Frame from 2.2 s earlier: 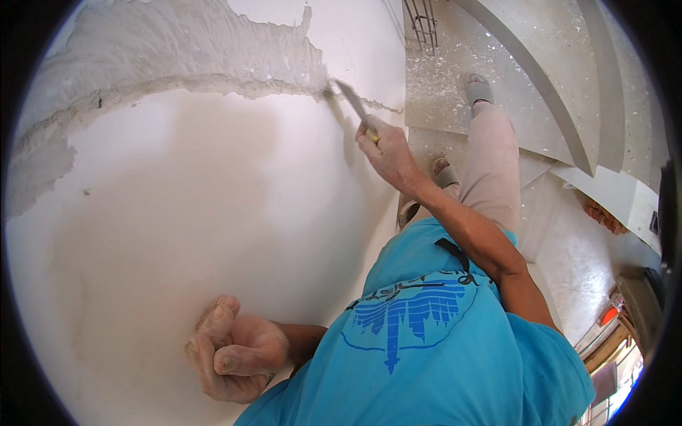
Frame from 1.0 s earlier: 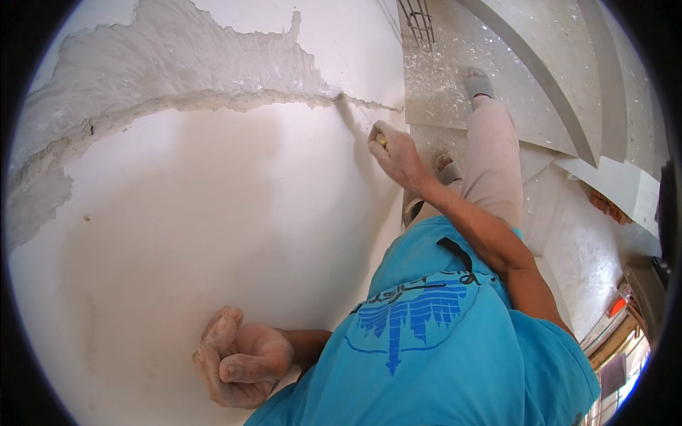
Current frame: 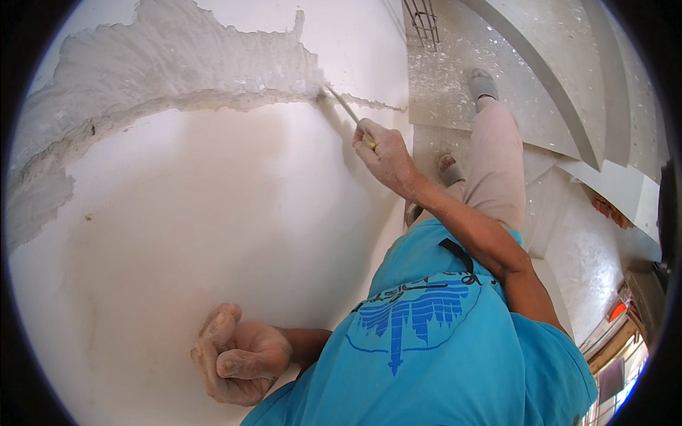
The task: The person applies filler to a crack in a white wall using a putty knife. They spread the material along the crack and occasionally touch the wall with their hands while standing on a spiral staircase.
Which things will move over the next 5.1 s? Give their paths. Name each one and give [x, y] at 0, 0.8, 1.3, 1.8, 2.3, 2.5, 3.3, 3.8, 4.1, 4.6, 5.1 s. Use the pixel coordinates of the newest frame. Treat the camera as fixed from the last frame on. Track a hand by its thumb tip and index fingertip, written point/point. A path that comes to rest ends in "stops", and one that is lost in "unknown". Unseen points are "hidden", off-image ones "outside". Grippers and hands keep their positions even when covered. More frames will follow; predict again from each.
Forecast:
metal putty knife with black and yellow handle: [356, 119] [374, 114] [369, 113] [357, 114] [380, 118] [359, 114] [376, 106] [341, 102] [338, 99] [357, 88] [387, 89]
left hand: [219, 362]/[201, 335] [219, 362]/[201, 335] [217, 358]/[202, 330] [219, 359]/[202, 332] [219, 355]/[202, 333] [219, 351]/[201, 330] [228, 350]/[216, 329] [224, 353]/[213, 326] [225, 352]/[211, 326] [228, 351]/[216, 326] [235, 338]/[219, 320]
right hand: [363, 138]/[366, 140] [363, 130]/[368, 132] [368, 138]/[369, 139] [362, 133]/[368, 139] [372, 134]/[376, 141] [363, 135]/[365, 138] [372, 126]/[372, 127] [344, 113]/[350, 111] [341, 112]/[349, 111] [355, 112]/[359, 113] [382, 113]/[382, 101]

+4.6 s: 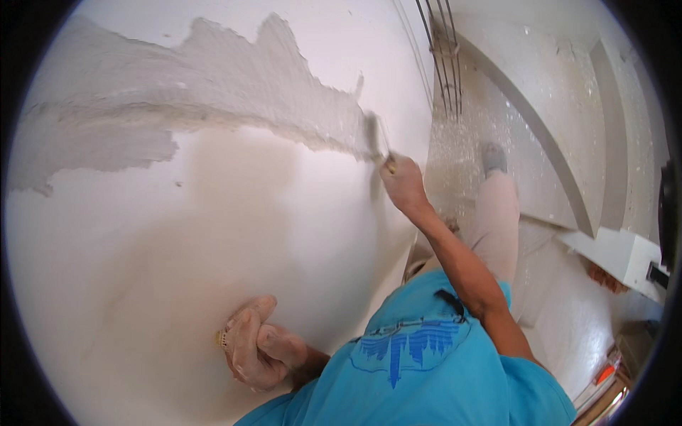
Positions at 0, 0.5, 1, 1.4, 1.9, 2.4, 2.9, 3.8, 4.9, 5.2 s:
metal putty knife with black and yellow handle: [387, 150] [410, 154] [285, 135] [251, 113] [263, 128] [249, 105] [265, 134] [249, 109] [375, 185] [425, 185]
left hand: [256, 336]/[248, 314] [268, 324]/[257, 306] [274, 313]/[257, 307] [273, 319]/[265, 310] [275, 316]/[265, 305] [276, 314]/[269, 304] [275, 314]/[267, 303] [277, 310]/[270, 302] [280, 299]/[267, 301] [283, 297]/[266, 296]
right hand: [382, 170]/[384, 172] [402, 175]/[404, 165] [331, 170]/[282, 105] [303, 145]/[239, 88] [307, 145]/[244, 93] [299, 134]/[235, 80] [306, 143]/[240, 94] [294, 126]/[227, 77] [376, 214]/[358, 184] [428, 216]/[420, 190]

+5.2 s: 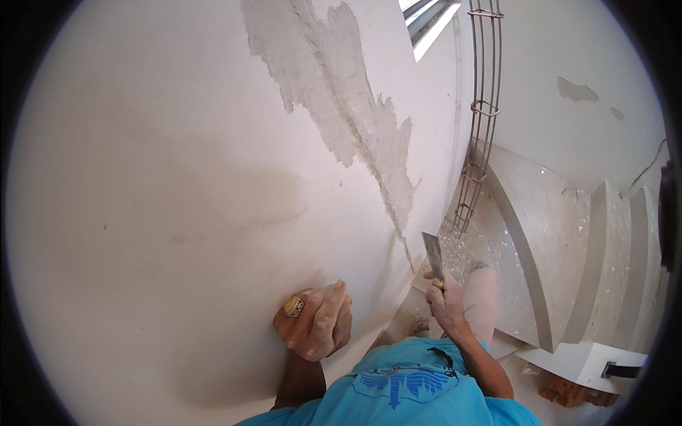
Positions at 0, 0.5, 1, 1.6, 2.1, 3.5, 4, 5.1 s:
metal putty knife with black and yellow handle: [436, 267] [438, 301] [457, 304] [466, 303] [409, 273] [395, 257] [390, 252] [388, 262]
left hand: [344, 292]/[340, 283] [342, 290]/[338, 286] [335, 285]/[330, 280] [313, 282]/[310, 273] [386, 272]/[381, 274] [402, 246]/[390, 260] [393, 244]/[384, 259] [392, 260]/[384, 274]
right hand: [431, 290]/[431, 271] [438, 329]/[442, 295] [451, 332]/[459, 304] [459, 325]/[466, 301] [423, 302]/[416, 266] [388, 281]/[392, 272] [380, 276]/[387, 268] [383, 286]/[388, 281]

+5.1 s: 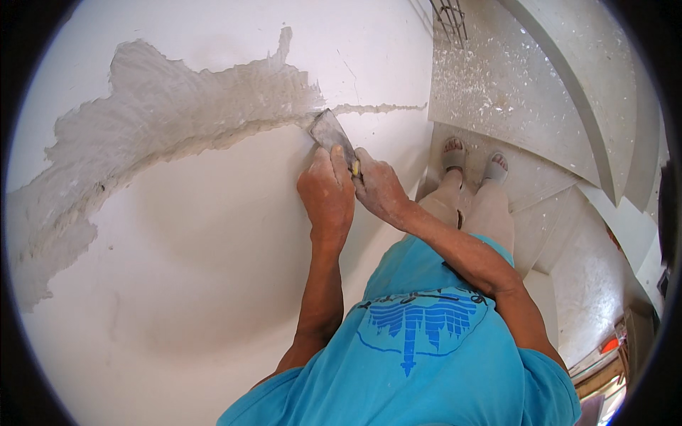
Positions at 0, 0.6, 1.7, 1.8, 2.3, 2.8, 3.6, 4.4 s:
metal putty knife with black and yellow handle: [341, 146] [339, 147] [352, 150] [353, 150] [353, 149] [354, 142] [363, 116] [335, 145]
left hand: [337, 150]/[337, 171] [337, 151]/[337, 171] [341, 140]/[340, 160] [341, 139]/[339, 159] [340, 138]/[336, 158] [340, 129]/[337, 151] [333, 149]/[335, 160] [344, 150]/[341, 163]
right hand: [356, 174]/[360, 163] [344, 176]/[346, 159] [353, 187]/[350, 185] [354, 186]/[351, 185] [357, 185]/[358, 189] [358, 179]/[357, 182] [368, 152]/[364, 151] [362, 184]/[348, 151]

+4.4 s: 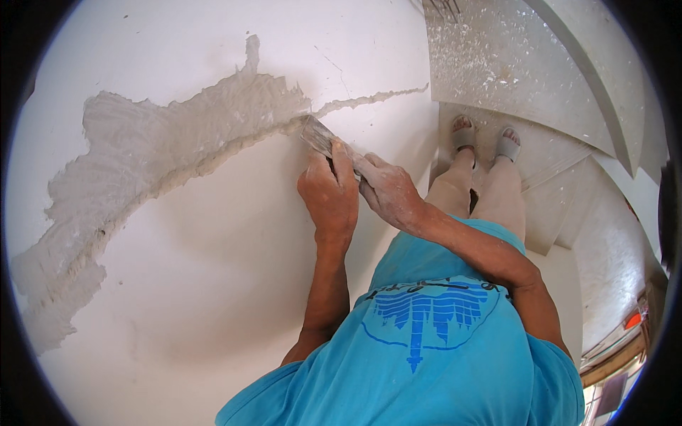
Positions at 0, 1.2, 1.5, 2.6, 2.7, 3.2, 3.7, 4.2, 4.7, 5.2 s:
metal putty knife with black and yellow handle: [329, 143] [330, 138] [330, 139] [328, 134] [330, 129] [348, 118] [366, 129] [334, 143] stops
left hand: [338, 148]/[338, 161] [340, 139]/[341, 164] [342, 144]/[342, 169] [341, 138]/[345, 161] [342, 135]/[345, 158] [355, 118]/[355, 137] [350, 126]/[360, 134] [338, 141]/[341, 147] [333, 148]/[339, 166] [333, 141]/[337, 159]
right hand: [364, 179]/[344, 148] [353, 170]/[342, 139] [352, 173]/[342, 136] [352, 159]/[336, 123] [353, 156]/[336, 122] [378, 153]/[368, 115] [386, 170]/[370, 149] [372, 168]/[354, 135] [360, 168]/[358, 149] [357, 164]/[352, 143]

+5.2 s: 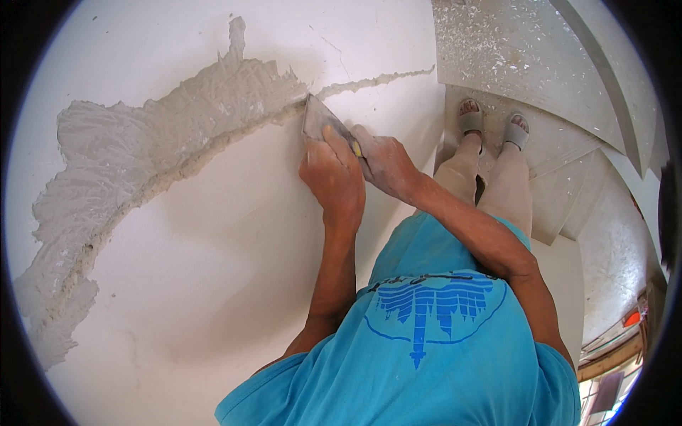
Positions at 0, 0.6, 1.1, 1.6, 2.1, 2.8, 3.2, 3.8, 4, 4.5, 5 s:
left hand: [332, 128]/[336, 146] [336, 136]/[340, 161] [333, 138]/[338, 152] [335, 138]/[341, 145] [331, 122]/[337, 136] [337, 138]/[346, 156] [335, 139]/[344, 157] [340, 132]/[344, 151] [337, 131]/[345, 148] [334, 126]/[339, 140] [337, 122]/[337, 141]
right hand: [358, 151]/[353, 129] [362, 161]/[352, 129] [363, 159]/[353, 130] [363, 158]/[356, 129] [356, 150]/[357, 130] [363, 160]/[356, 137] [350, 164]/[351, 136] [363, 156]/[355, 130] [359, 156]/[352, 132] [358, 153]/[353, 130] [353, 144]/[348, 126]

